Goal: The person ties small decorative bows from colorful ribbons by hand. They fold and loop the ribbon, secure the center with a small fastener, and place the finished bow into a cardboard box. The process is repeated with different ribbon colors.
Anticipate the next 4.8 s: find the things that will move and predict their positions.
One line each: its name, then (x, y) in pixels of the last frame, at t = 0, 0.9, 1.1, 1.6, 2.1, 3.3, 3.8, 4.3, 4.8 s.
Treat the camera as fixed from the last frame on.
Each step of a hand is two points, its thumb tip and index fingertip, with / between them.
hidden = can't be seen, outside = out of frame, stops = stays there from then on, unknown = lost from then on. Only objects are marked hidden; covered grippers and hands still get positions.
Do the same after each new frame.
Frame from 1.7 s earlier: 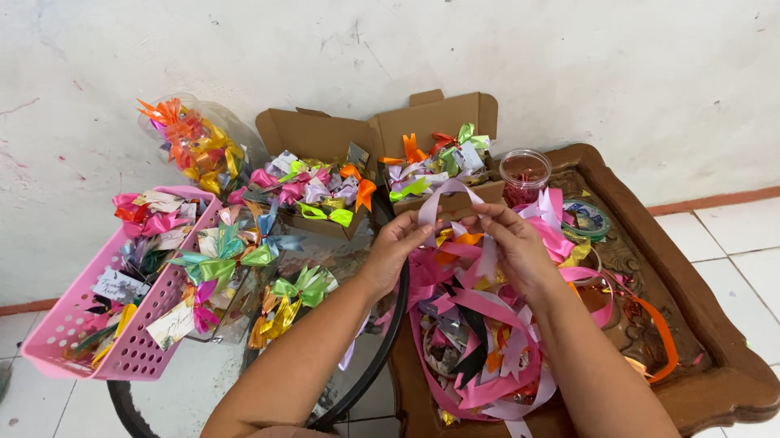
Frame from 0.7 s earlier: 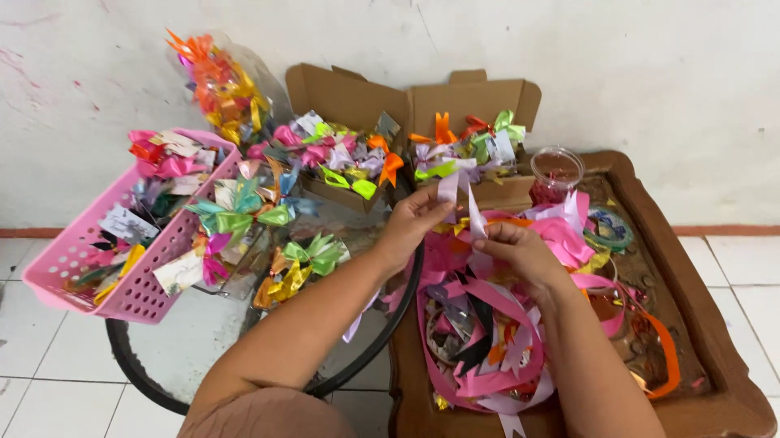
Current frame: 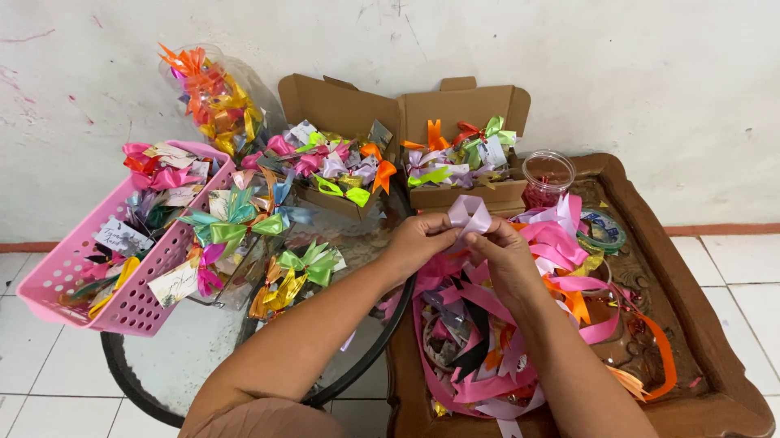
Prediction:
lavender satin ribbon: (469, 217) (455, 221) (455, 220) (463, 219) (463, 222) (478, 232) (458, 240) stops
left hand: (466, 232)/(463, 237) (460, 223)/(456, 223) (460, 226)/(456, 222) (467, 239)/(464, 234) (462, 235)/(455, 234) (466, 250)/(465, 247) (462, 245)/(462, 237) (466, 248)/(466, 241) (468, 248)/(467, 237)
right hand: (466, 237)/(474, 233) (468, 243)/(473, 223) (474, 243)/(476, 224) (469, 238)/(476, 235) (466, 245)/(470, 235) (490, 227)/(495, 219) (472, 246)/(472, 238) (469, 248)/(471, 243) (471, 246)/(473, 245)

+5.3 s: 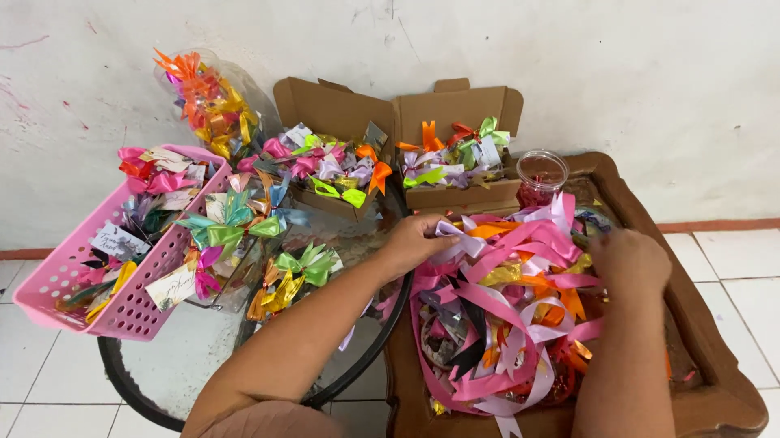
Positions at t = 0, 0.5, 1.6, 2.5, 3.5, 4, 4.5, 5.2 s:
lavender satin ribbon: (456, 240) (458, 239) (456, 239) (456, 240) (459, 241) (457, 241) (457, 241) (432, 208)
small printed card tag: hidden hidden hidden hidden (567, 216) (525, 226) (521, 226) (502, 223)
left hand: (453, 243)/(456, 237) (453, 244)/(457, 236) (454, 243)/(457, 235) (454, 243)/(456, 236) (454, 246)/(458, 238) (459, 245)/(460, 236) (459, 246)/(460, 236) (430, 206)/(427, 200)
right hand: (597, 239)/(613, 253) (606, 256)/(594, 232) (599, 251)/(599, 245) (602, 248)/(598, 246) (587, 216)/(587, 205) (541, 215)/(544, 206) (542, 212)/(545, 202) (525, 229)/(525, 217)

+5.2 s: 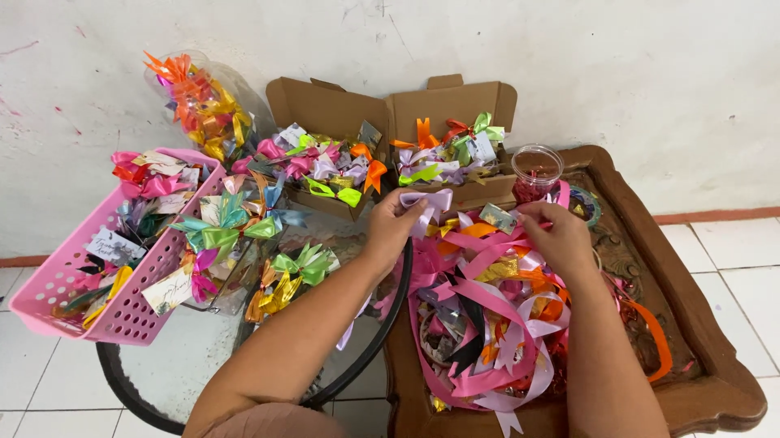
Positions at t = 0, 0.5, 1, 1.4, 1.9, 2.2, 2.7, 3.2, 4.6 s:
right hand: (521, 224)/(521, 212) (595, 258)/(618, 270) (588, 274)/(599, 262) (599, 286)/(593, 268) (596, 265)/(596, 256) (498, 244)/(494, 236) (412, 314)/(412, 280) (471, 263)/(469, 254) (497, 275)/(481, 250)

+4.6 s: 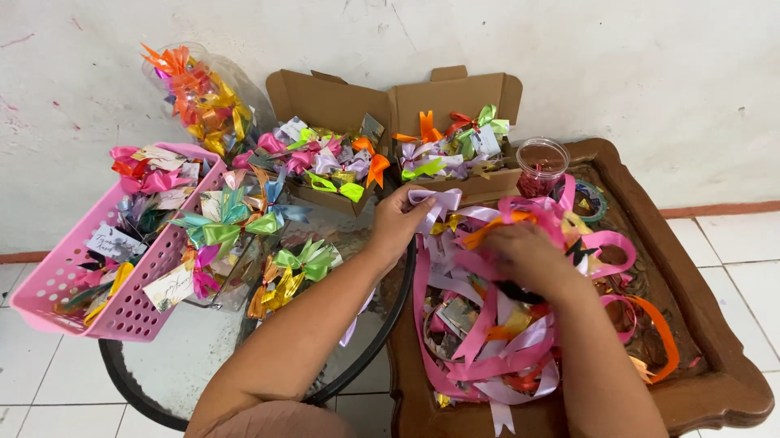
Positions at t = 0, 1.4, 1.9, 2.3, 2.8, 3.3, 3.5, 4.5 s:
lavender satin ribbon: (436, 202) (438, 203) (437, 202) (437, 202) (438, 202) (440, 205) (444, 208) (454, 223)
left hand: (434, 200)/(431, 195) (435, 200)/(432, 195) (436, 201)/(432, 195) (434, 200)/(432, 196) (435, 201)/(433, 197) (439, 204)/(435, 198) (439, 205)/(437, 199) (443, 225)/(446, 213)
right hand: (499, 271)/(483, 246) (502, 262)/(488, 254) (503, 248)/(493, 245) (499, 240)/(494, 223) (487, 271)/(484, 256) (480, 250)/(483, 240) (476, 239)/(481, 234) (478, 228)/(482, 226)

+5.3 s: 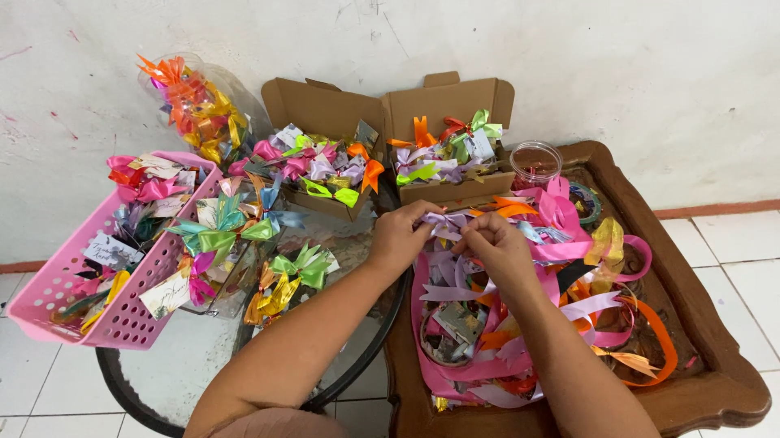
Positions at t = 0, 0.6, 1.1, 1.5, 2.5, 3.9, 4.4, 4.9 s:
lavender satin ribbon: (445, 224) (443, 220) (440, 219) (442, 225) (450, 231) (457, 244) (454, 242) (446, 233)
thin red twist tie: (448, 220) (440, 222) (438, 217) (445, 217) (449, 225) (457, 240) (457, 235) (454, 226)
left hand: (433, 225)/(441, 214) (435, 223)/(441, 209) (439, 217)/(439, 205) (448, 222)/(447, 208) (448, 230)/(447, 218) (454, 245)/(454, 236) (455, 246)/(457, 237) (449, 238)/(452, 228)
right hand: (466, 232)/(465, 231) (436, 236)/(435, 237) (436, 235)/(440, 231) (443, 237)/(445, 230) (455, 254)/(458, 247) (461, 245)/(462, 236) (464, 234)/(464, 227) (456, 239)/(459, 227)

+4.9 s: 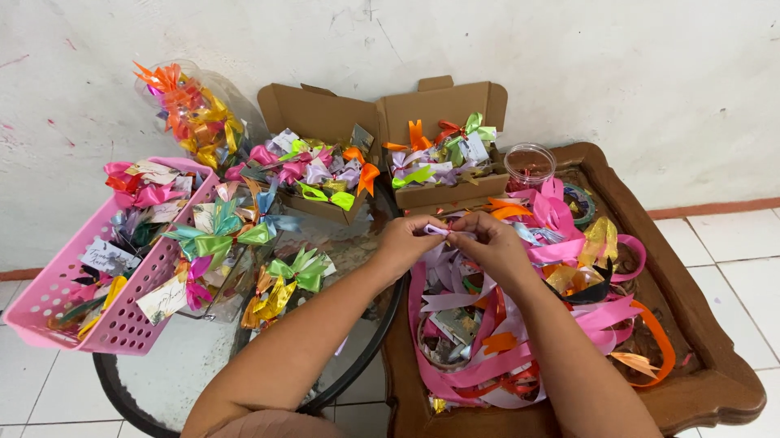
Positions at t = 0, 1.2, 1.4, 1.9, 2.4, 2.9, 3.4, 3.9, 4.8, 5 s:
left hand: (444, 241)/(446, 232) (447, 241)/(446, 241) (447, 244)/(446, 245) (447, 247)/(448, 247) (448, 240)/(445, 239) (438, 229)/(442, 224) (440, 225)/(439, 221) (441, 230)/(441, 226) (445, 237)/(445, 228) (442, 225)/(442, 218)
right hand: (451, 242)/(453, 230) (455, 237)/(452, 233) (455, 235)/(454, 233) (453, 234)/(452, 234) (451, 231)/(450, 230) (443, 233)/(443, 228) (445, 235)/(447, 230) (444, 243)/(455, 217) (461, 225)/(463, 213) (447, 228)/(461, 207)

